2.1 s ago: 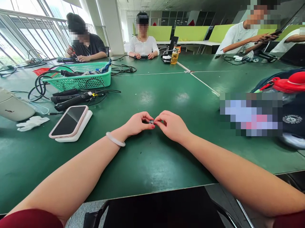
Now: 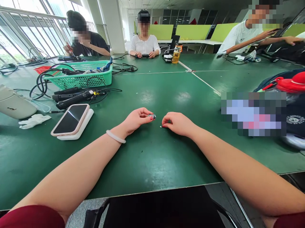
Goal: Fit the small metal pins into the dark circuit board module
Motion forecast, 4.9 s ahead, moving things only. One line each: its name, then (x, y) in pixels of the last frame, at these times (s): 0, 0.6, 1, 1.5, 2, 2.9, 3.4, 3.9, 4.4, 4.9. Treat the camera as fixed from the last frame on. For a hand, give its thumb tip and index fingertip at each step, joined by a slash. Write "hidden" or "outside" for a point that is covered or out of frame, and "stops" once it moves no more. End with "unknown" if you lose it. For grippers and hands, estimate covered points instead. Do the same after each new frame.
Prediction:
small dark circuit board module: (152, 117) (154, 119) (154, 121) (154, 122) (153, 122) (154, 120) (151, 119) (108, 113) (104, 113) (104, 107)
small metal pin: (161, 127) (159, 125) (159, 119) hidden hidden hidden hidden hidden hidden hidden
left hand: (155, 119)/(152, 116) (156, 124)/(153, 119) (157, 127)/(153, 121) (157, 128)/(154, 122) (157, 128)/(154, 122) (157, 123)/(155, 118) (154, 122)/(156, 117) (110, 112)/(113, 110) (106, 114)/(105, 112) (108, 109)/(105, 106)
right hand: (164, 126)/(164, 127) (161, 125)/(162, 127) (163, 119)/(163, 122) (159, 121)/(158, 123) (158, 122)/(157, 124) (157, 122)/(158, 121) (154, 122)/(157, 122) (160, 118)/(163, 123) (161, 120)/(163, 124) (163, 120)/(163, 124)

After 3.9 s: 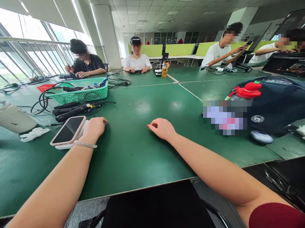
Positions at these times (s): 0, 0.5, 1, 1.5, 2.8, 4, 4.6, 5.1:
small dark circuit board module: (105, 123) (101, 123) (101, 118) hidden (139, 130) (136, 129) (139, 131) (140, 131)
small metal pin: hidden hidden hidden hidden (150, 130) hidden (147, 136) (147, 136)
left hand: (106, 122)/(109, 120) (103, 123)/(102, 122) (105, 120)/(102, 117) (118, 120)/(120, 123) (142, 131)/(141, 134) (137, 128)/(139, 127) (141, 134)/(141, 128) (141, 135)/(141, 129)
right hand: (149, 125)/(152, 129) (150, 126)/(153, 130) (152, 127)/(153, 130) (150, 129)/(151, 130) (152, 129)/(150, 129) (145, 135)/(145, 137) (144, 129)/(143, 130) (143, 132)/(143, 127)

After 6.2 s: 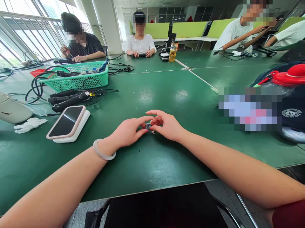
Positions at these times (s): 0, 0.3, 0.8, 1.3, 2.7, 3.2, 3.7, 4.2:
small dark circuit board module: (148, 125) (148, 128) (146, 128) (146, 126) (146, 127) (145, 129) (142, 125) (142, 124)
left hand: (148, 130)/(154, 119) (149, 132)/(154, 119) (148, 131)/(154, 123) (147, 131)/(153, 118) (147, 132)/(154, 120) (145, 134)/(156, 125) (142, 127)/(149, 125) (144, 127)/(148, 125)
right hand: (151, 129)/(146, 115) (151, 130)/(144, 115) (152, 128)/(145, 111) (152, 126)/(147, 109) (152, 127)/(146, 114) (150, 131)/(144, 115) (159, 128)/(157, 128) (155, 132)/(155, 133)

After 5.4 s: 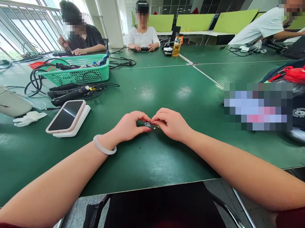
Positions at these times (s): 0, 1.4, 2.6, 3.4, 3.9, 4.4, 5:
small dark circuit board module: (148, 125) (146, 124) (146, 122) (147, 121) (145, 119) (147, 122) (147, 125)
right hand: (155, 121)/(152, 124) (157, 117)/(156, 120) (156, 121)/(155, 123) (151, 122)/(152, 121) (155, 126)/(156, 125) (157, 126)/(158, 129) (152, 122)/(152, 124)

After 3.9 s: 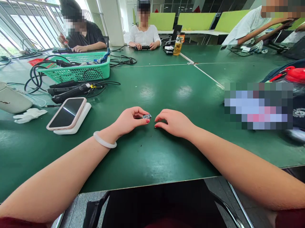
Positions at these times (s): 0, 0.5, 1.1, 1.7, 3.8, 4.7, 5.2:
small dark circuit board module: (147, 117) (149, 120) (148, 123) (148, 122) hidden (147, 111) (146, 113)
left hand: (151, 121)/(148, 116) (151, 126)/(149, 120) (152, 128)/(150, 122) (151, 127)/(151, 121) (104, 108)/(105, 105) (151, 113)/(154, 107) (150, 113)/(153, 109)
right hand: (156, 124)/(157, 124) (159, 124)/(159, 127) (154, 120)/(153, 122) (154, 118)/(153, 120) (157, 121)/(156, 123) (152, 125)/(151, 119) (158, 118)/(155, 120)

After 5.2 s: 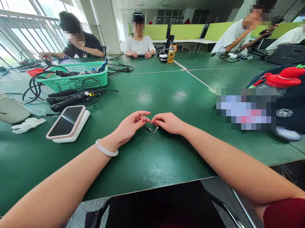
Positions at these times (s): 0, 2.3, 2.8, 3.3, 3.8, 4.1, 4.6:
left hand: (147, 119)/(150, 114) (139, 121)/(144, 119) (138, 119)/(143, 118) (139, 120)/(143, 117) (139, 121)/(144, 118) (140, 121)/(144, 118) (142, 121)/(146, 118)
right hand: (155, 123)/(152, 125) (157, 114)/(156, 109) (145, 130)/(145, 131) (148, 125)/(147, 128) (147, 126)/(144, 127) stops

